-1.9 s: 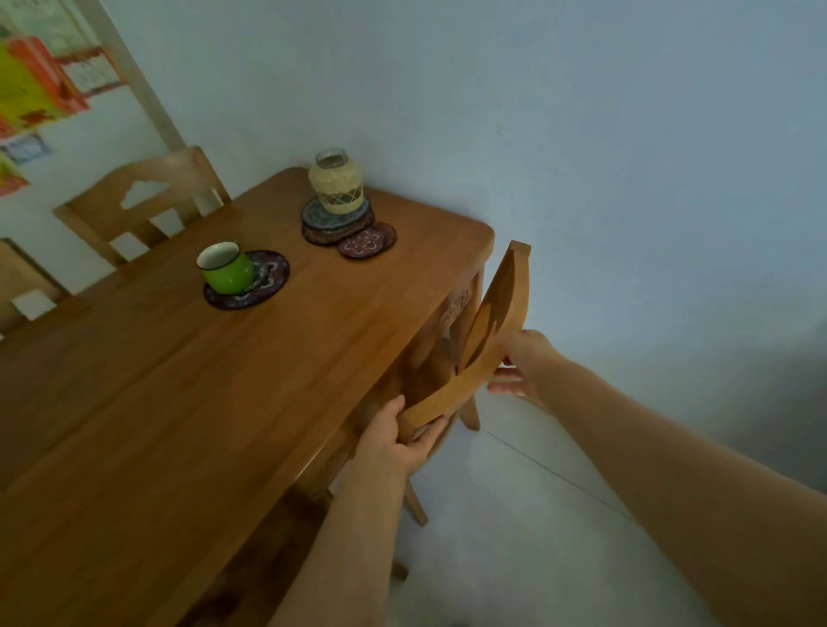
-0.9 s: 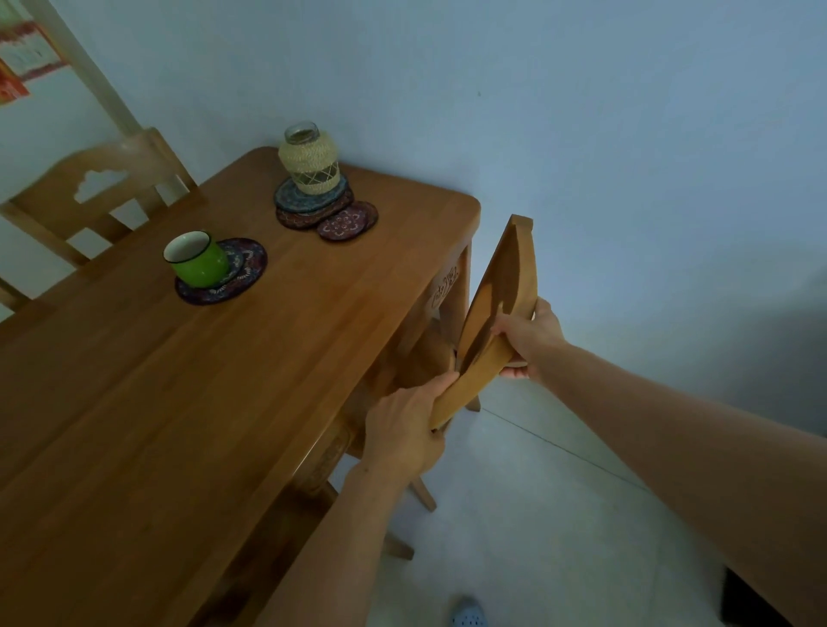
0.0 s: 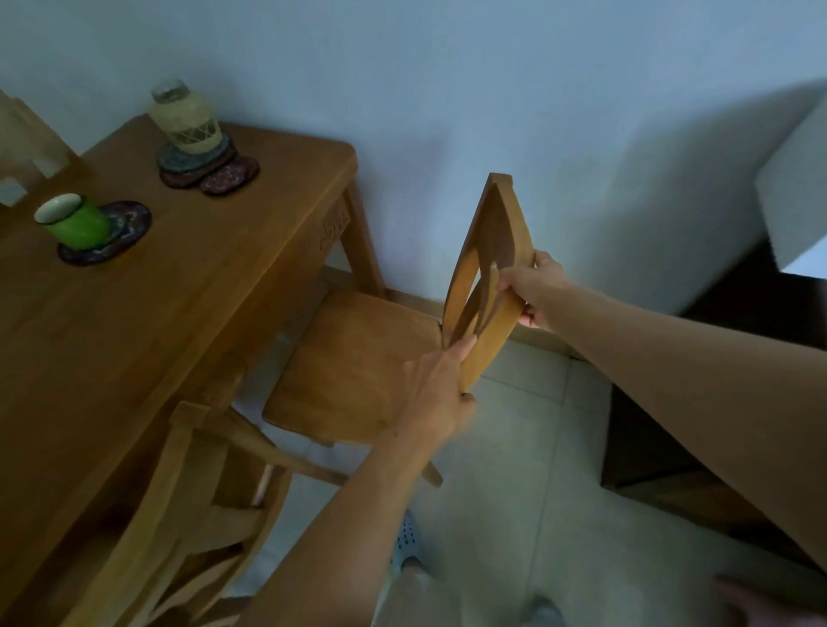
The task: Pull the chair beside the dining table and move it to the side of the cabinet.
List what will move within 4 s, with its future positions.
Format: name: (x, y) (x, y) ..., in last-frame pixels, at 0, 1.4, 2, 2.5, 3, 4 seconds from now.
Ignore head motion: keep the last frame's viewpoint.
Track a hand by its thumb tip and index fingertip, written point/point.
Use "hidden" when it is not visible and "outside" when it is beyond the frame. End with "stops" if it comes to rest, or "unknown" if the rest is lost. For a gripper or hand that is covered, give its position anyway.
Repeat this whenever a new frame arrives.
wooden slat-back chair: (433, 339) (594, 413) (569, 418) stops
wooden slat-back chair: (187, 524) (187, 524) (187, 524) (187, 524) (187, 524) (244, 572)
left hand: (472, 386)/(474, 323) outside outside/(775, 468) outside/(399, 578) outside outside
right hand: (499, 289)/(512, 256) outside (789, 391)/(809, 331) (457, 511)/(451, 479) outside/(128, 587) outside

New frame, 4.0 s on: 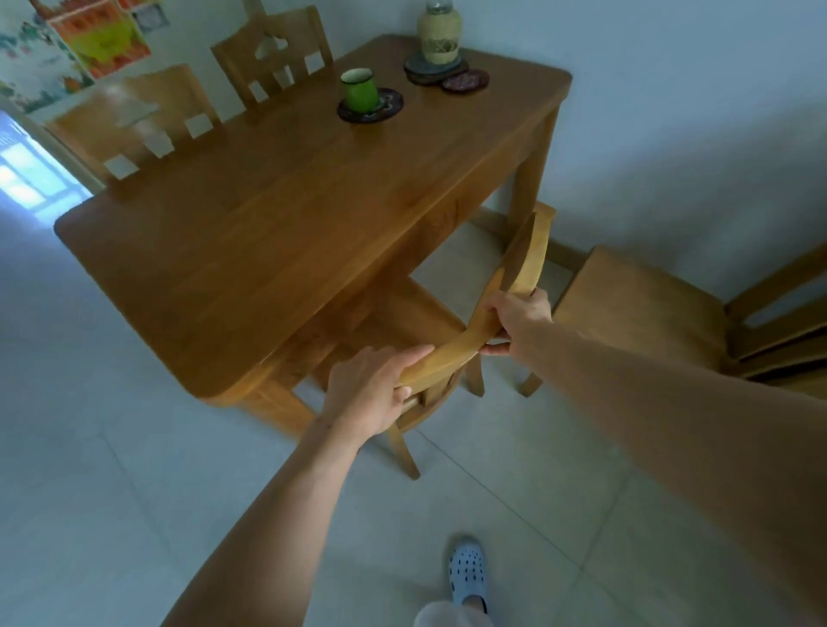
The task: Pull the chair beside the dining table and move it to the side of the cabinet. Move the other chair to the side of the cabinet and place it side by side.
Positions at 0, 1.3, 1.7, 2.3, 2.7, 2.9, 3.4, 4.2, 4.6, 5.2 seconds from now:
wooden slat-back chair: (439, 356) outside outside hidden hidden hidden outside stops
left hand: (410, 380)/(428, 332) outside outside unknown
right hand: (484, 309)/(511, 294) outside outside unknown

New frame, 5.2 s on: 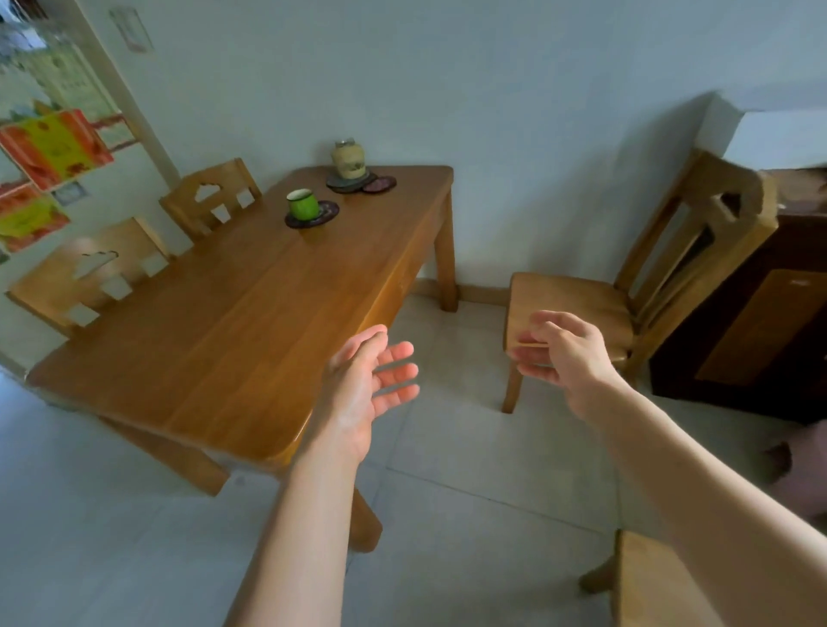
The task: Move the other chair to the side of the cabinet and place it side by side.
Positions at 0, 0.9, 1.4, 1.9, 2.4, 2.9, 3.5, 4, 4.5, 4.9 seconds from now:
wooden slat-back chair: (627, 310) (627, 310) (627, 310) (654, 303) (658, 318) (680, 355) (739, 408) (801, 442) (804, 439) outside
left hand: (384, 332)/(387, 327) (569, 201)/(571, 205) (723, 172)/(719, 174) (780, 200)/(745, 187) (785, 224)/(758, 203) outside/(815, 235) outside outside outside outside
right hand: (540, 332)/(530, 318) (679, 244)/(696, 238) (754, 208)/(799, 196) (739, 230)/(782, 202) (745, 243)/(796, 219) (783, 292)/outside outside outside outside outside

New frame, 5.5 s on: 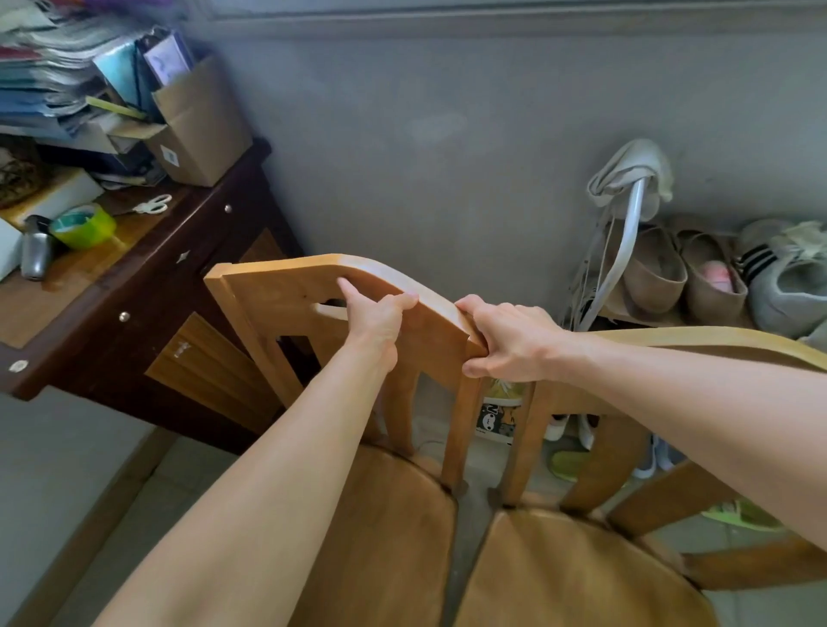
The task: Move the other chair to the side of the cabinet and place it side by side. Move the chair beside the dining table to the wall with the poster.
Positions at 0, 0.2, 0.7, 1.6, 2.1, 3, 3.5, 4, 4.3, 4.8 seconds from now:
wooden slat-back chair: (390, 446) (391, 445) (356, 436) (357, 458) stops
left hand: (415, 294)/(341, 280) (419, 291)/(345, 279) (498, 328)/(419, 322) (429, 350)/(417, 350) (217, 525)/(232, 504) unknown
right hand: (461, 362)/(455, 307) (462, 362)/(455, 299) (524, 386)/(515, 329) (456, 325)/(476, 287) (360, 437)/(371, 407) unknown

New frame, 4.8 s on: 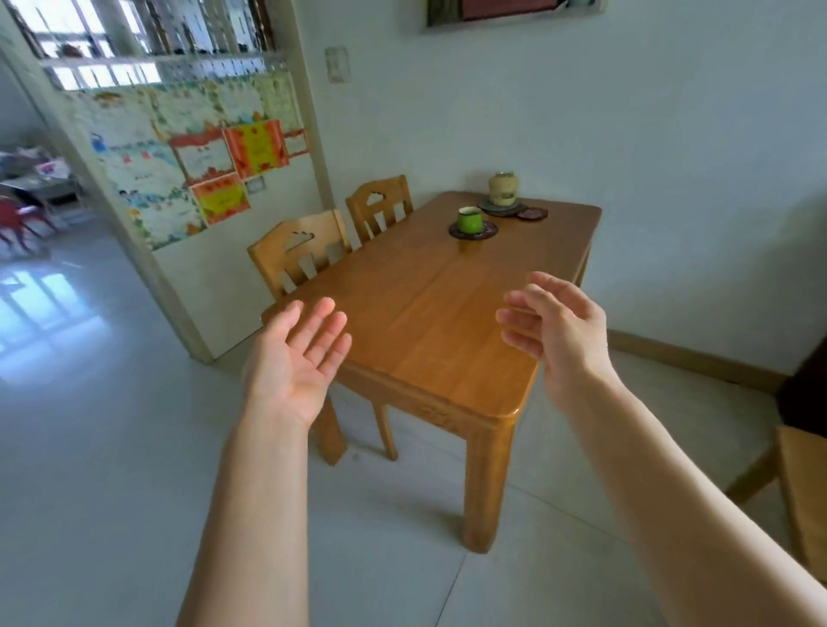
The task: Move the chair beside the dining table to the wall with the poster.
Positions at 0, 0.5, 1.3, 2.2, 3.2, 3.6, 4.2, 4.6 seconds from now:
left hand: (298, 310)/(303, 302) (119, 325)/(134, 316) (71, 252)/(81, 250) (3, 200)/(14, 202) (178, 158)/(186, 159) (239, 155)/(244, 156) (289, 151)/(294, 153) (339, 167)/(343, 171)
right hand: (531, 285)/(529, 273) (329, 278)/(329, 268) (224, 207)/(222, 204) (130, 185)/(127, 182) (233, 159)/(233, 157) (272, 152)/(272, 150) (308, 151)/(312, 150) (346, 168)/(358, 169)

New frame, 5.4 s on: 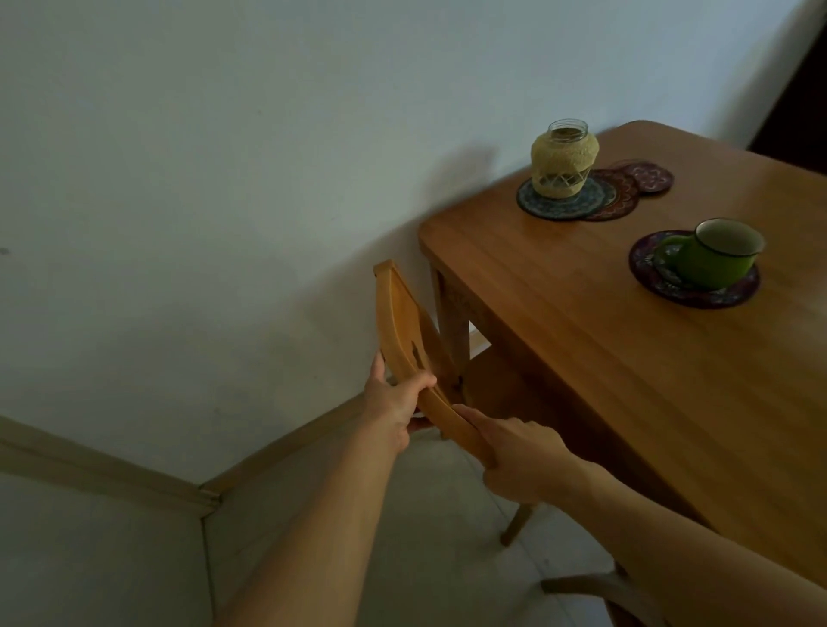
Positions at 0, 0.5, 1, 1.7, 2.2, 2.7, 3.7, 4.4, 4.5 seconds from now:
wooden slat-back chair: (452, 381) (441, 401) (394, 453) (264, 577) outside outside outside outside outside
left hand: (437, 381)/(385, 351) (398, 411)/(348, 375) (269, 506)/(230, 451) outside outside outside outside outside outside
right hand: (482, 463)/(448, 395) (444, 497)/(414, 429) (308, 611)/(275, 515) outside outside outside outside outside outside

